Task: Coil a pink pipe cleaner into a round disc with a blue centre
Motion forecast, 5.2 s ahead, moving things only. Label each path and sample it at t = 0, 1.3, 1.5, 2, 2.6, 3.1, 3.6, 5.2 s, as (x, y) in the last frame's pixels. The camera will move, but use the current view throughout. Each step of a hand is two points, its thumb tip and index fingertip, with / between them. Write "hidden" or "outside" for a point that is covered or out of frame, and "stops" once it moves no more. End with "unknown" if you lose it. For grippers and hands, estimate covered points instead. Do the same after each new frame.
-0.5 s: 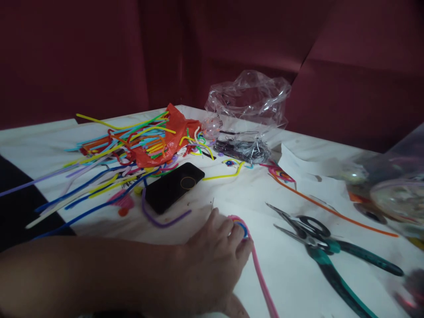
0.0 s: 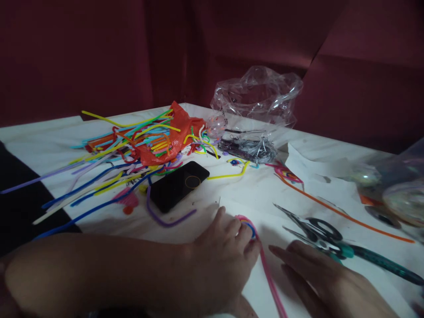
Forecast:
left hand: (250, 272)/(254, 244) (260, 279)/(252, 242) (255, 274)/(252, 243) (252, 264)/(252, 244) (254, 261)/(251, 248) (251, 261)/(250, 248) (251, 267)/(252, 245) (246, 289)/(240, 254)

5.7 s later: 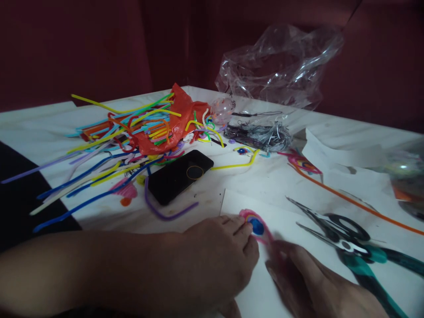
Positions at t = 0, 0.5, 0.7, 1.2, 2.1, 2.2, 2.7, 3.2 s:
left hand: (258, 297)/(254, 244) outside/(254, 242) (255, 307)/(252, 243) (250, 309)/(254, 249) outside/(248, 245) outside/(248, 245) outside/(253, 242) (245, 285)/(245, 265)
right hand: (282, 268)/(271, 244) (274, 249)/(270, 252) (271, 241)/(269, 250) (265, 241)/(267, 250) (285, 259)/(256, 240) (285, 259)/(258, 240) (279, 256)/(256, 241) (279, 261)/(251, 239)

